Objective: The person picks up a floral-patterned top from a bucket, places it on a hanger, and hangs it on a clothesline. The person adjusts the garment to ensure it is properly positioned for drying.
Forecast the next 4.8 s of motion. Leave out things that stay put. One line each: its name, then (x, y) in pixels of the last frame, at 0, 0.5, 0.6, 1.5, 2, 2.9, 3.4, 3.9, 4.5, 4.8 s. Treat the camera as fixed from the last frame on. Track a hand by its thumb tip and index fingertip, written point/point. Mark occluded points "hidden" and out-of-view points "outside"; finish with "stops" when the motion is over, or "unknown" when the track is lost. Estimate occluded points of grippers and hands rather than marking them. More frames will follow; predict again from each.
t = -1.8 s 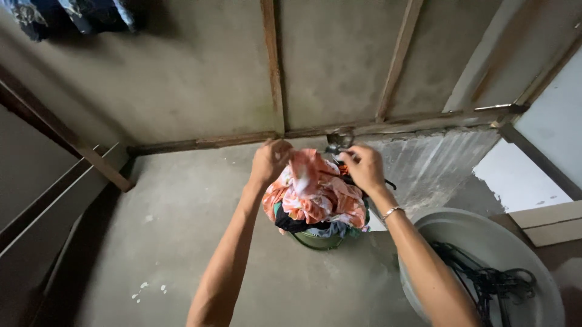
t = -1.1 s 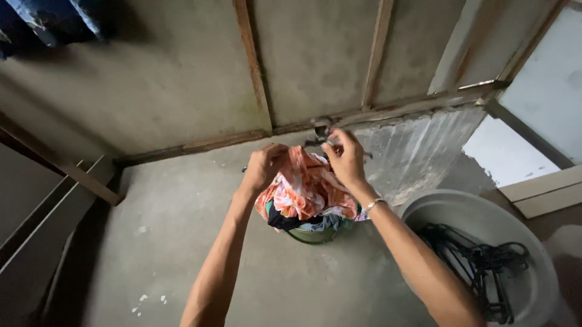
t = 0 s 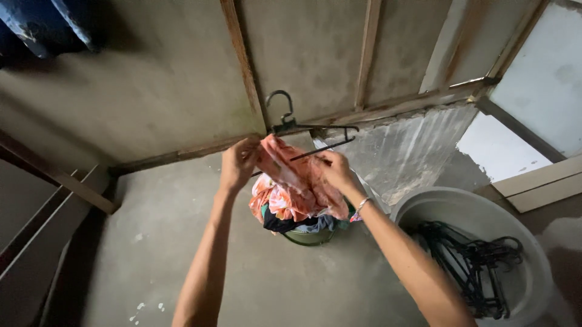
orange floral top: (296, 182) (297, 182) (298, 179) (297, 165) (282, 137) outside outside hidden outside outside
black plastic hanger: (293, 136) (279, 136) (276, 133) (282, 130) (274, 105) outside outside hidden outside outside
left hand: (263, 149)/(263, 143) (252, 148)/(252, 145) (246, 146)/(246, 143) (251, 138)/(252, 132) (234, 118)/(237, 113) outside outside unknown
right hand: (313, 160)/(313, 156) (333, 164)/(330, 155) (339, 164)/(336, 149) (344, 121)/(342, 120) (345, 84)/(339, 88) outside outside outside outside outside

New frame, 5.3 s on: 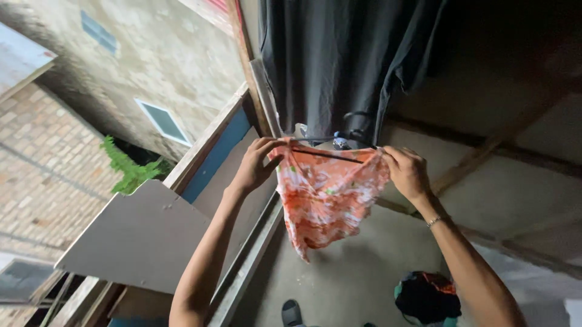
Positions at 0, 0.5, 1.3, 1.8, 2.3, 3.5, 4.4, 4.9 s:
orange floral top: (326, 195) (315, 192) (323, 195) (324, 192) (321, 195) (341, 192) (326, 196) (324, 198)
black plastic hanger: (338, 145) (331, 140) (329, 139) (324, 139) (328, 138) (348, 138) (343, 137) (332, 134)
left hand: (283, 157)/(286, 143) (302, 140)/(301, 136) (298, 139)/(300, 136) (292, 143)/(294, 138) (295, 141)/(297, 137) (299, 137)/(299, 137) (324, 135)/(327, 132) (314, 134)/(315, 131)
right hand: (383, 155)/(383, 148) (376, 146)/(374, 140) (390, 154)/(388, 150) (395, 138)/(392, 137) (395, 148)/(391, 139) (395, 147)/(391, 142) (388, 144)/(381, 139) (405, 147)/(401, 136)

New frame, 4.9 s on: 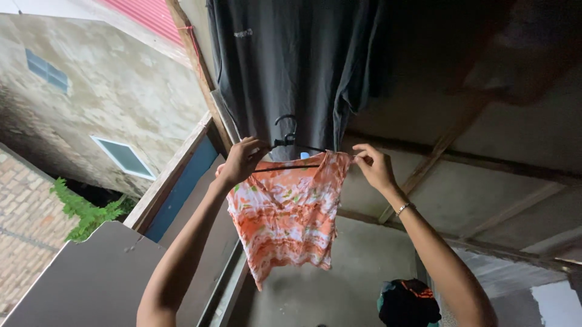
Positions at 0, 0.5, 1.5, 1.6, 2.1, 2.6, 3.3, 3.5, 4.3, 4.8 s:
orange floral top: (286, 213) (287, 208) (289, 208) (289, 207) (292, 210) (285, 212) (276, 213) (274, 211) (294, 211) (294, 214)
black plastic hanger: (287, 151) (278, 148) (297, 148) (298, 146) (297, 151) (285, 156) (273, 155) (268, 154) (300, 151) (304, 154)
left hand: (269, 152)/(270, 149) (261, 152)/(262, 148) (230, 171)/(228, 164) (229, 171)/(227, 163) (227, 167)/(230, 159) (256, 166)/(260, 159) (256, 162)/(257, 157) (250, 162)/(250, 158) (258, 159)/(264, 151) (242, 171)/(246, 166)
right hand: (357, 158)/(352, 148) (359, 152)/(358, 142) (349, 151)/(345, 148) (349, 151)/(345, 147) (348, 154)/(343, 150) (336, 157)/(332, 153) (332, 165)/(326, 152) (335, 162)/(332, 152) (327, 152)/(323, 150) (330, 152)/(326, 150)

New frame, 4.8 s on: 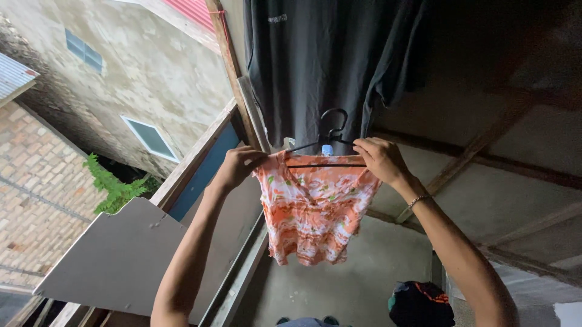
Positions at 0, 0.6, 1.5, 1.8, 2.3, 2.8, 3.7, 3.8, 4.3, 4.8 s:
orange floral top: (314, 207) (313, 205) (313, 190) (313, 181) (324, 148) (314, 132) (311, 132) (312, 130) (323, 120) (330, 122)
black plastic hanger: (328, 147) (323, 148) (324, 120) (314, 109) (292, 105) (333, 36) (329, 39) (334, 38) (322, 82) (322, 82)
left hand: (264, 160)/(268, 155) (280, 154)/(284, 150) (264, 112)/(261, 109) (262, 81)/(259, 76) outside outside outside outside (251, 58)/(234, 37) (253, 100)/(246, 91)
right hand: (355, 147)/(352, 145) (350, 146)/(346, 143) (386, 117)/(388, 114) (398, 94)/(402, 85) outside outside outside outside (405, 56)/(418, 46) (393, 130)/(404, 137)

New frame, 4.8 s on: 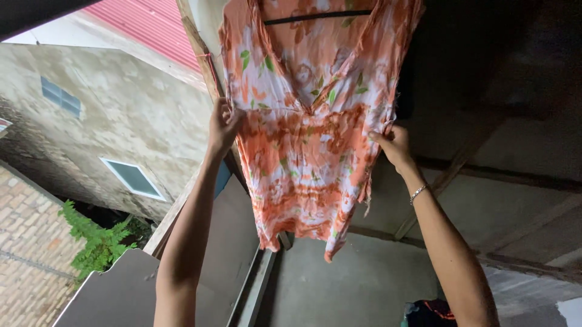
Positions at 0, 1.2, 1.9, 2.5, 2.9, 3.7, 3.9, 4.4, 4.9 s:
orange floral top: (314, 127) (307, 124) (306, 125) (304, 124) (298, 129) (307, 109) (307, 110) (308, 126) (304, 125)
left hand: (242, 109)/(235, 102) (226, 18)/(227, 6) (217, 18)/(222, 17) outside (221, 5)/outside (250, 121)/(230, 95) (252, 134)/(231, 111) (236, 155)/(234, 153) (233, 175)/(227, 173)
right hand: (371, 133)/(382, 138) (389, 8)/outside outside outside (381, 9)/outside (367, 110)/(385, 96) (359, 119)/(391, 99) (368, 155)/(378, 158) (366, 189)/(377, 191)

